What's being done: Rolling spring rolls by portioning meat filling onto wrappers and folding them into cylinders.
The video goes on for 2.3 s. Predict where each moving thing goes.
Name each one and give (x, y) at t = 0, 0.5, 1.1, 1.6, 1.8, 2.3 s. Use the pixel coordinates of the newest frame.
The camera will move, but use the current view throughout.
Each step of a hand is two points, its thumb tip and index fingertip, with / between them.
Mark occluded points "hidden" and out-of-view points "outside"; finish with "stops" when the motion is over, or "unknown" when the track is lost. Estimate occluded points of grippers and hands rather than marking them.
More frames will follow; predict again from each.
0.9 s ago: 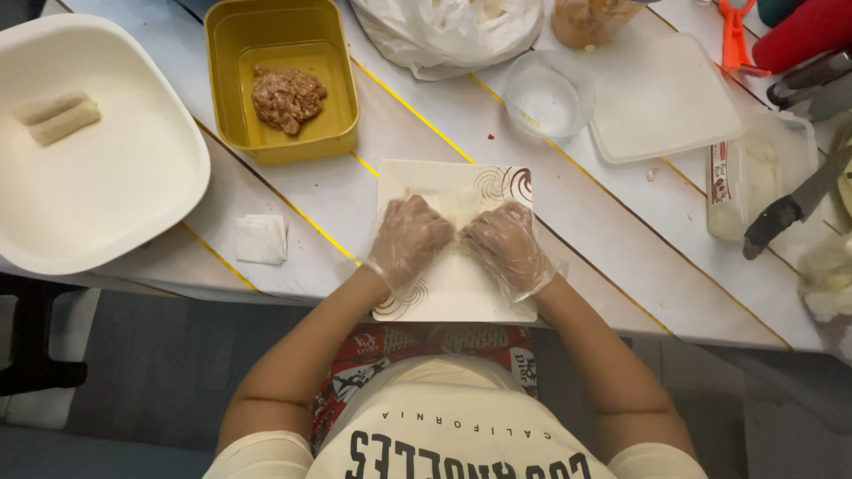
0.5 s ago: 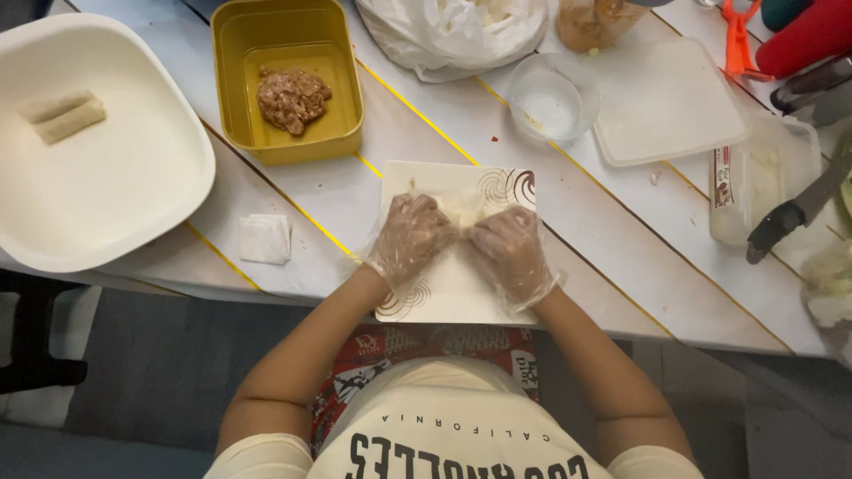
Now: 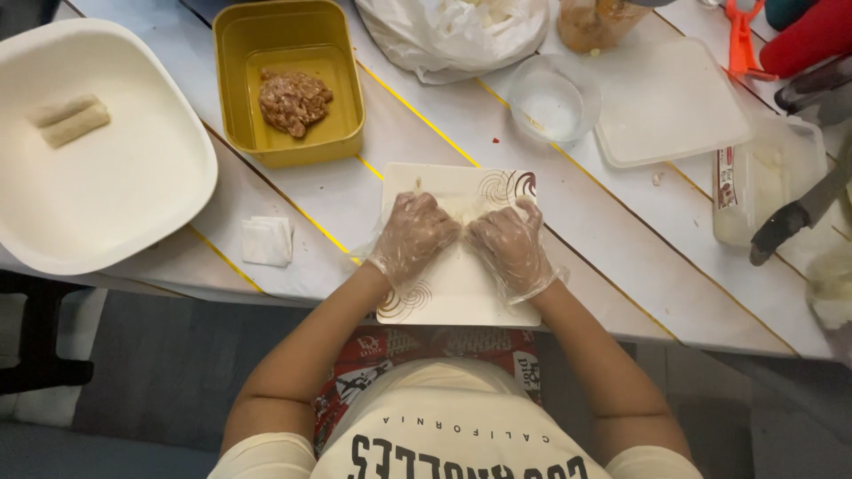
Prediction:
left hand: (454, 234)/(446, 237) (461, 227)/(451, 229) (452, 234)/(449, 237) (458, 230)/(451, 231) (455, 223)/(453, 220) (467, 223)/(454, 226)

